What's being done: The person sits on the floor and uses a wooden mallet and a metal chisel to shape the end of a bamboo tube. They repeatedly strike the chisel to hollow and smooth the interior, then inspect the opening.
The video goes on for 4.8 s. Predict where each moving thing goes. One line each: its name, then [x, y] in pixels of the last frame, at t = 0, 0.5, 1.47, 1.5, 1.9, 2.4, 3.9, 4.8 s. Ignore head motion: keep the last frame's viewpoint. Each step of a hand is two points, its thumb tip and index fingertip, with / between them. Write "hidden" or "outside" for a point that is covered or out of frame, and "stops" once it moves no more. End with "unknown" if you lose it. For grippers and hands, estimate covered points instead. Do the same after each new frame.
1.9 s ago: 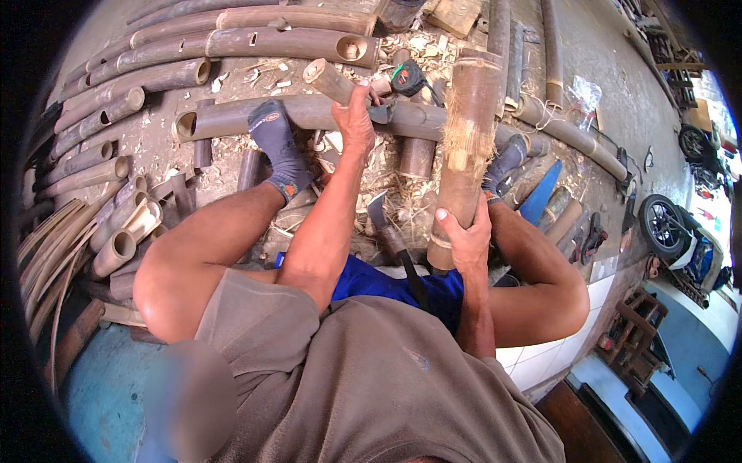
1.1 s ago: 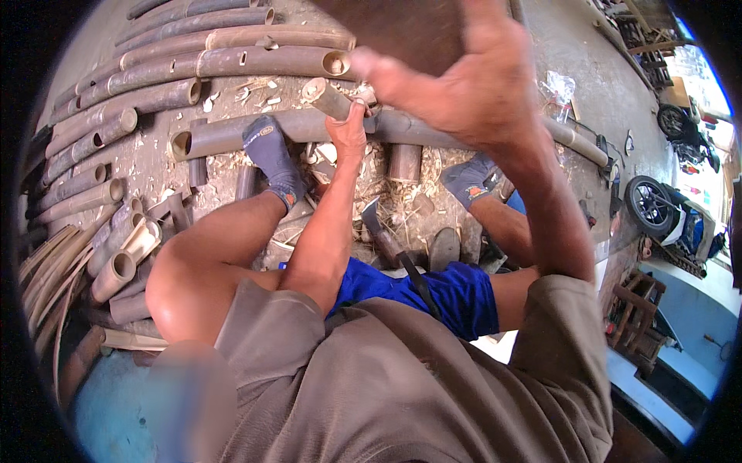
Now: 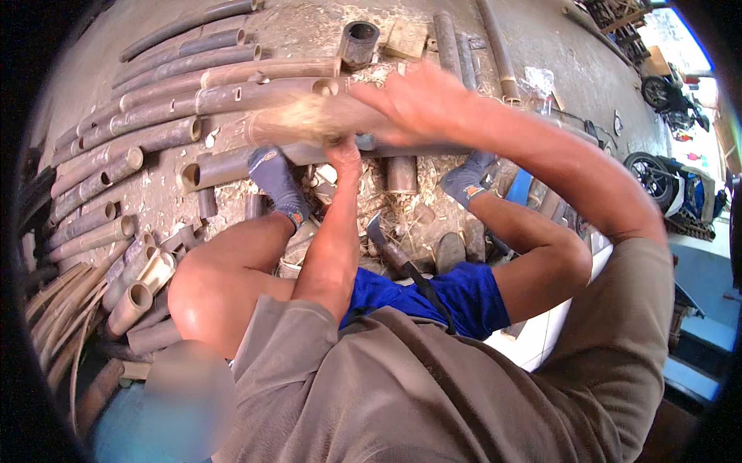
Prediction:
frayed bamboo mallet: [319, 118] [286, 106] [263, 93] [345, 119] [495, 79] [537, 137] [550, 144] [540, 184]
wooden-handled chisel: [354, 139] [341, 136] [349, 140] [359, 144] [347, 133] [344, 139] hidden [456, 152]
left hand: [346, 125]/[339, 120] [348, 124]/[348, 122] [356, 127]/[354, 124] [356, 127]/[353, 123] [359, 122]/[366, 126] [349, 126]/[352, 130] [346, 4]/[349, 12] [467, 166]/[461, 146]
right hand: [345, 125]/[324, 57] [326, 114]/[296, 46] [330, 89]/[323, 46] [363, 100]/[356, 64] [510, 169]/[530, 118] [528, 204]/[534, 185] [541, 193]/[534, 199] [516, 235]/[512, 216]

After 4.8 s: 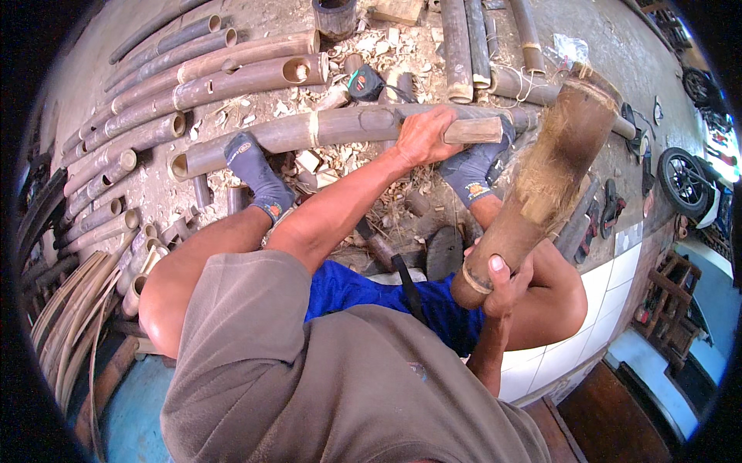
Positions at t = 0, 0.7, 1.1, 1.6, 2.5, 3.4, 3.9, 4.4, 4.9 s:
frayed bamboo mallet: [543, 185] [570, 187] [667, 251] [564, 208] [572, 181] [486, 158] [547, 177] [562, 191] [480, 167]
wooden-handled chisel: [446, 131] [446, 118] [445, 118] [450, 122] [356, 58] [435, 118] [434, 118] [429, 117] [423, 117]
left hand: [460, 148]/[452, 123] [455, 134]/[450, 110] [455, 136]/[450, 115] [451, 140]/[452, 118] [383, 71]/[355, 54] [446, 133]/[441, 110] [440, 135]/[435, 114] [437, 132]/[426, 115] [429, 126]/[420, 109]
right hand: [496, 257]/[504, 220] [506, 224]/[520, 200] [600, 240]/[587, 214] [588, 248]/[567, 219] [540, 221]/[534, 197] [468, 210]/[496, 195] [504, 205]/[504, 194] [524, 188]/[509, 183] [469, 199]/[470, 188]

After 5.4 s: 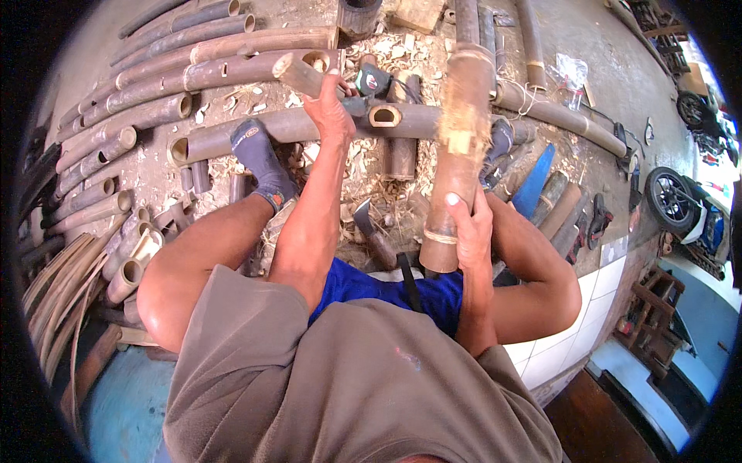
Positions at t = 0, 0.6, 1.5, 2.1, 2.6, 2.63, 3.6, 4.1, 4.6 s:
frayed bamboo mallet: [460, 150] [343, 71] [217, 60] [312, 38] [536, 171] [530, 171] [510, 146] [447, 143] [300, 74]
wooden-handled chisel: [319, 86] [342, 105] [328, 103] [377, 99] [340, 44] [322, 34] [301, 32] [325, 99] [332, 111]
left hand: [335, 68]/[329, 72] [361, 88]/[350, 83] [346, 92]/[344, 90] [403, 98]/[395, 85] [362, 33]/[356, 40] [346, 19]/[339, 27] [323, 19]/[321, 20] [342, 89]/[343, 95] [348, 99]/[349, 105]
right hand: [452, 196]/[458, 173] [418, 136]/[416, 54] [333, 102]/[288, 29] [405, 107]/[387, 20] [513, 218]/[530, 195] [510, 216]/[524, 194] [472, 205]/[502, 179] [429, 210]/[468, 166] [371, 124]/[348, 42]

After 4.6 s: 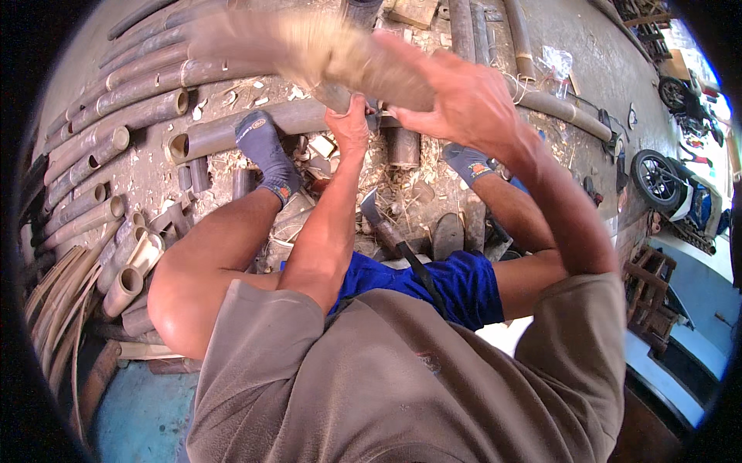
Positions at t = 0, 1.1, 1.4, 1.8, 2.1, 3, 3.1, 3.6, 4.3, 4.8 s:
frayed bamboo mallet: [330, 56] [466, 41] [526, 138] [546, 146] [544, 154] [537, 144] [579, 166] [488, 151] [483, 126] [363, 76]
wooden-handled chisel: [341, 101] [349, 108] [338, 97] [464, 102] [458, 109] [453, 109] [454, 113] [444, 114] [326, 67] [343, 112]
left hand: [357, 88]/[358, 94] [357, 94]/[355, 94] [348, 82]/[347, 86] [473, 113]/[456, 88] [466, 121]/[455, 101] [457, 126]/[450, 111] [459, 127]/[452, 112] [448, 129]/[439, 114] [345, 60]/[337, 63] [355, 96]/[358, 100]
right hand: [398, 106]/[380, 29] [468, 110]/[487, 24] [517, 197]/[533, 159] [522, 197]/[533, 176] [523, 199]/[534, 182] [530, 170]/[537, 161] [546, 174]/[545, 165] [499, 178]/[504, 168] [485, 152]/[495, 132] [428, 117]/[402, 60]

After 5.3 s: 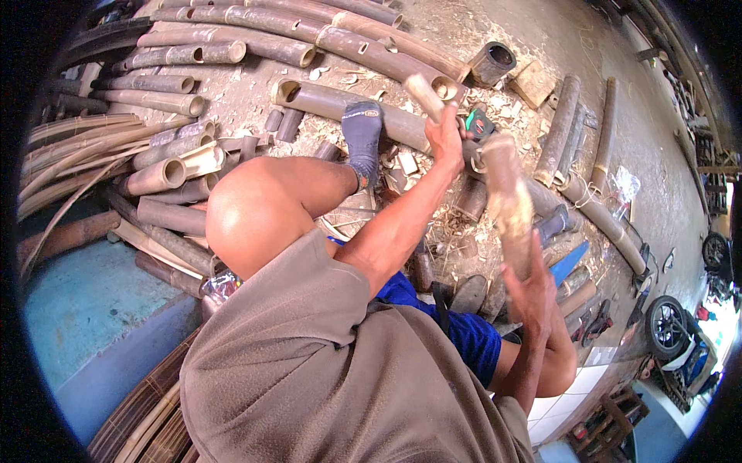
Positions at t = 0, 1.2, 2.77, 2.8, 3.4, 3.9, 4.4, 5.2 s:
frayed bamboo mallet: [512, 214] [474, 257] [485, 263] stops
wooden-handled chisel: [438, 110] [404, 104] stops
wooden-handled carving knife: [422, 264] [422, 264] [431, 252] [435, 255] [506, 81] [509, 190] [464, 196] [484, 203]
long bamboo tube with carved hole: [427, 134] [427, 134] [436, 156] [435, 157] [430, 167] [434, 159] [431, 163] [426, 161]
left hand: [451, 104]/[450, 109] [450, 145]/[446, 112] [455, 179]/[458, 144] [455, 179]/[455, 144] [462, 181]/[460, 142] [454, 178]/[460, 139] [466, 183]/[459, 149] [460, 184]/[458, 142]
right hand: [502, 268]/[534, 228] [466, 280]/[480, 276] [429, 247]/[432, 247] [437, 243]/[436, 243] [498, 62]/[495, 69] [497, 180]/[502, 173] [451, 187]/[456, 187] [472, 206]/[478, 198]

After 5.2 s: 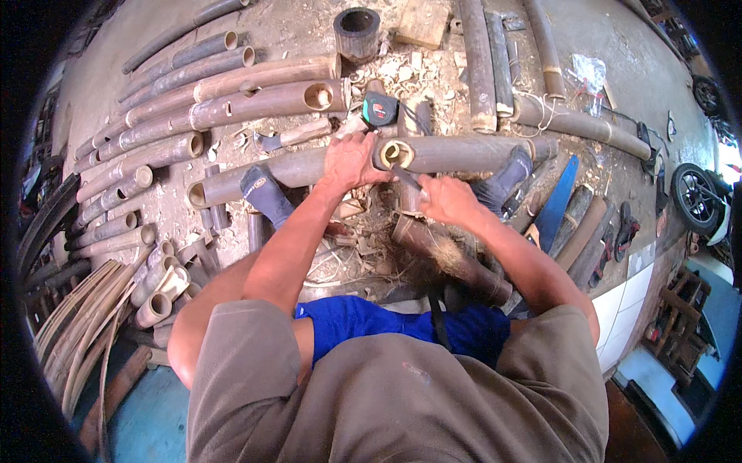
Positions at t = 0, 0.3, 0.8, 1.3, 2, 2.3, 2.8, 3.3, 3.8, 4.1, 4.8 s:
wooden-handled carving knife: [427, 192] [391, 201] [395, 202] [389, 201] [434, 183] [432, 154] [409, 198] [436, 156] [394, 199] [362, 172] [420, 70]
left hand: [395, 182]/[373, 138] [387, 167]/[371, 144] [389, 174]/[379, 139] [382, 167]/[376, 139] [410, 166]/[374, 146] [407, 158]/[374, 146] [404, 172]/[370, 140] [409, 161]/[377, 141] [384, 177]/[369, 145] [365, 159]/[364, 146] [388, 39]/[424, 89]
right hand: [418, 199]/[423, 185] [377, 185]/[379, 191] [380, 190]/[380, 191] [374, 185]/[377, 191] [417, 189]/[428, 190] [419, 172]/[429, 169] [395, 187]/[397, 188] [426, 169]/[429, 160] [378, 191]/[382, 194] [365, 141]/[362, 150] [407, 48]/[423, 38]

